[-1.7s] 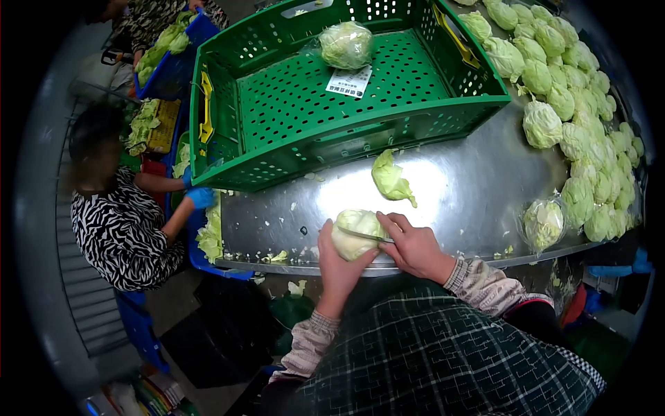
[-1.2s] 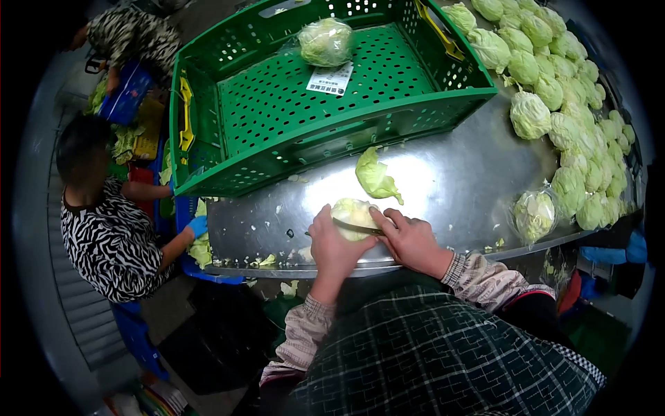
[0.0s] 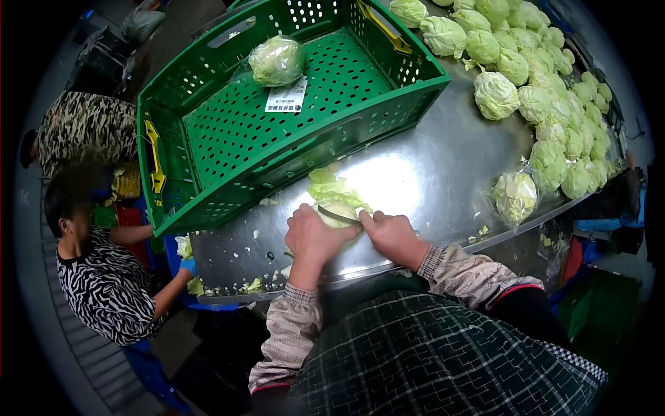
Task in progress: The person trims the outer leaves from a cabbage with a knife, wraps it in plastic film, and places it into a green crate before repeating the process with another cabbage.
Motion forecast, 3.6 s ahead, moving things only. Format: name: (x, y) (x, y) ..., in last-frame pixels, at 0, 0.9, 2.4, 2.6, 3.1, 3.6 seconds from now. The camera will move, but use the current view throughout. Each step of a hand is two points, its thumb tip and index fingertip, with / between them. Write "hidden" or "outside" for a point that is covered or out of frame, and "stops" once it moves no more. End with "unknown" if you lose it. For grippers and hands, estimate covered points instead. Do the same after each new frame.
pale trimmed cabbage: (336, 216) (340, 232) (303, 258) (299, 253) (304, 263) (282, 269)
curved knife: (348, 219) hidden (344, 211) (358, 174) (316, 201) (314, 235)
left hand: (355, 232)/(312, 218) (359, 250)/(319, 221) (307, 254)/(280, 256) (302, 257)/(281, 244) (306, 267)/(279, 250) (234, 273)/(260, 240)
right hand: (372, 228)/(369, 220) (354, 218)/(353, 215) (340, 222)/(342, 220) (349, 202)/(357, 186) (323, 216)/(330, 214) (311, 276)/(298, 237)

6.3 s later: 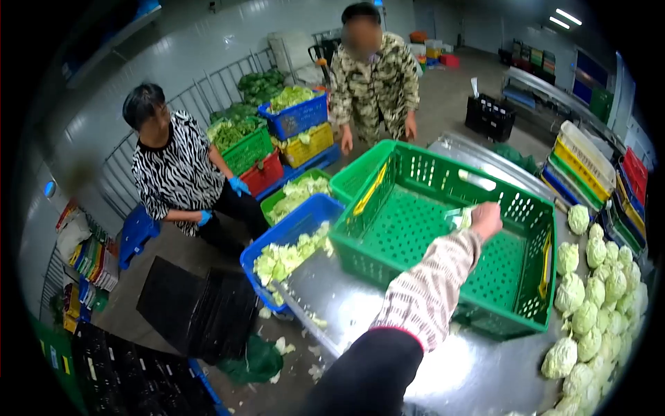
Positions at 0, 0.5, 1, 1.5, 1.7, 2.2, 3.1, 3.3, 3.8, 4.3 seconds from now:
curved knife: hidden outside outside outside (506, 404) (486, 394) (477, 378) (475, 374) (469, 365) (443, 367)
leafy green cabbage: (467, 219) (467, 219) (487, 228) (470, 371) (442, 388) (438, 387) (431, 383) (420, 381) (410, 372) (380, 361)
clear plastic wrap: (460, 218) (460, 218) (484, 226) (462, 366) (435, 384) (437, 385) (430, 380) (420, 378) (408, 370) (381, 361)
loose cabbage leaves: (443, 333) (443, 333) (443, 333) (443, 333) (443, 333) (381, 325) (327, 312) stops

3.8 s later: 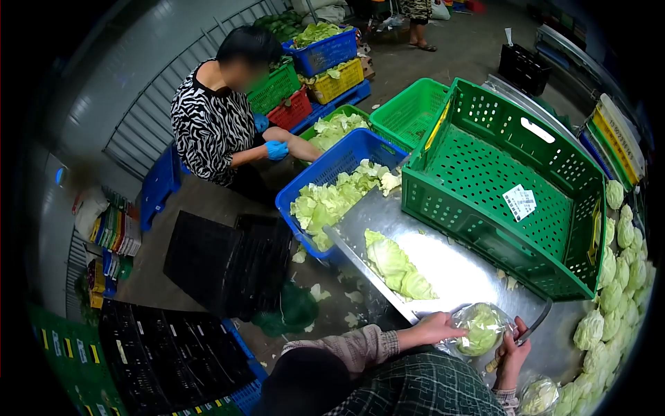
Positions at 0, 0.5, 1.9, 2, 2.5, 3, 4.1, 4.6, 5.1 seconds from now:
curved knife: (533, 326) (511, 325) (511, 321) (517, 315) (521, 312) (516, 312) (501, 308) (520, 290) (532, 295)
leafy green cabbage: (478, 330) (453, 319) (465, 317) (474, 311) (483, 311) (491, 301) (485, 281) (474, 291) (489, 301)
clear plastic wrap: (476, 328) (454, 318) (454, 315) (456, 306) (462, 308) (472, 297) (452, 279) (455, 289) (477, 302)
left hand: (463, 332)/(448, 332) (448, 314)/(440, 310) (438, 294)/(442, 297) (433, 282)/(436, 288) (442, 282)/(443, 284) (458, 293)/(447, 282) (443, 255)/(446, 247) (449, 311)/(444, 268) (465, 311)/(465, 273)
right hand: (507, 331)/(517, 318) (490, 336)/(491, 328) (485, 332)/(492, 321) (495, 322)/(498, 310) (498, 319)/(505, 309) (496, 316)/(503, 305) (498, 322)/(498, 324) (503, 297)/(498, 297) (516, 301)/(511, 314)

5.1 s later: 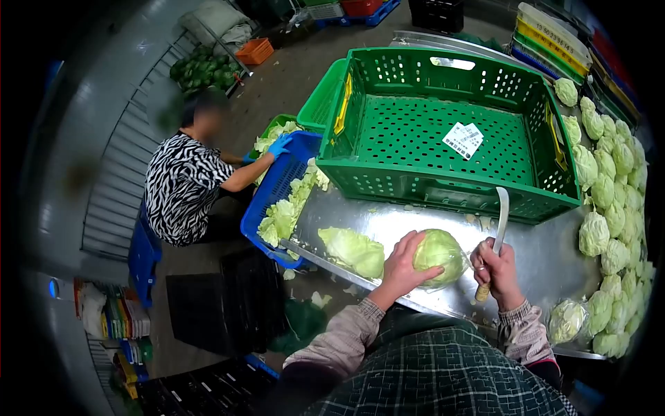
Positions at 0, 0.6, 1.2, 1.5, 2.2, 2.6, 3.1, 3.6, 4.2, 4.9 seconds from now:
curved knife: (500, 231) (481, 246) (511, 230) (531, 222) (532, 242) (521, 249) (473, 240) (518, 254) (477, 258) (475, 281)
leafy green cabbage: (437, 258) (435, 256) (448, 259) (462, 262) (404, 261) stops
clear plastic wrap: (445, 258) (439, 257) (453, 261) (445, 259) (386, 245) (418, 251) (405, 250) (334, 302) (371, 303) hidden
left hand: (438, 271)/(422, 234) (434, 265)/(419, 236) (440, 259)/(422, 229) (438, 264)/(432, 250) (374, 223)/(379, 230) (398, 210)/(410, 230) (349, 181)/(366, 208) (336, 297)/(331, 295) (390, 305)/(388, 301) (386, 312)/(390, 303)
right hand: (483, 243)/(483, 258) (460, 263)/(462, 260) (493, 241)/(496, 262) (521, 222)/(518, 244) (520, 247)/(512, 265) (504, 254)/(497, 259) (452, 264)/(460, 239) (498, 258)/(495, 260) (461, 273)/(460, 279) (462, 295)/(467, 286)

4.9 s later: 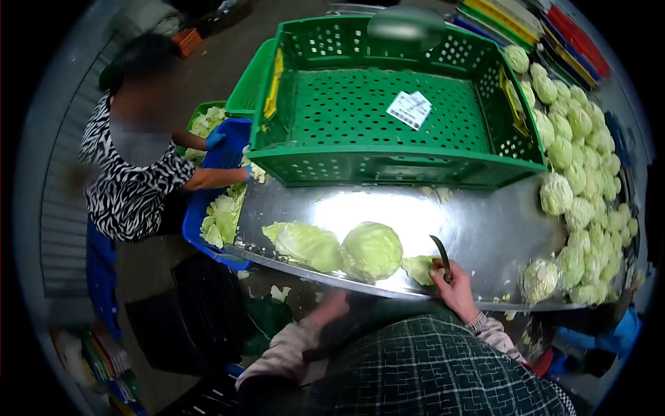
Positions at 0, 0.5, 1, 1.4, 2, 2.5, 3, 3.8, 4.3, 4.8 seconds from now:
curved knife: (444, 259) (437, 240) (421, 231) (422, 227) (413, 235) (437, 225) (432, 221) (414, 222) (449, 200) hidden
leafy green cabbage: (371, 252) (395, 257) (388, 253) (389, 250) (389, 251) (388, 249) (370, 238) (393, 247) (400, 239) (363, 345)
left hand: (352, 302)/(354, 291) (397, 275)/(378, 240) (394, 277)/(375, 232) (393, 277)/(373, 233) (403, 276)/(383, 239) (400, 271)/(374, 235) (380, 250)/(349, 220) (399, 273)/(371, 227) (410, 269)/(375, 224) unknown
right hand: (432, 275)/(436, 265) (418, 263)/(424, 238) (412, 252)/(414, 239) (416, 248)/(418, 237) (407, 250)/(412, 239) (440, 242)/(442, 241) (421, 239)/(425, 233) (414, 243)/(417, 224) (420, 222)/(428, 217) (408, 236)/(419, 218)

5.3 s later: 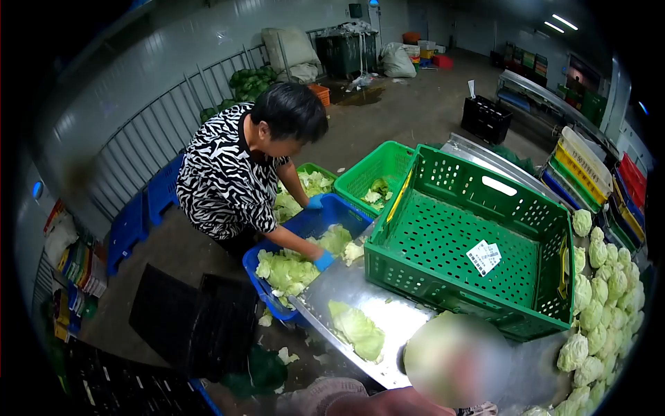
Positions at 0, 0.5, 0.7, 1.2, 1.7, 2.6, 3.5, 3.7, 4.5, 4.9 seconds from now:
curved knife: hidden hidden (473, 332) (465, 358) (450, 356) (454, 338) (463, 337) (464, 336) (448, 351) hidden
leafy green cabbage: (431, 354) (436, 367) (444, 369) (442, 353) (444, 352) (437, 355) (434, 365) (428, 368) (417, 361) (422, 360)
left hand: outside outside outside (430, 377)/(438, 337) (440, 376)/(441, 333) (437, 378)/(430, 341) (427, 383)/(431, 343) (417, 387)/(424, 347) (412, 361)/(402, 337) (411, 364)/(405, 337)
right hand: (445, 354)/(458, 344) (445, 355)/(457, 344) (445, 357)/(457, 348) (458, 368)/(465, 356) (452, 368)/(456, 359) (458, 351)/(454, 350) (457, 366)/(473, 353) (452, 351)/(458, 344) (438, 367)/(440, 358) (443, 363)/(455, 344)

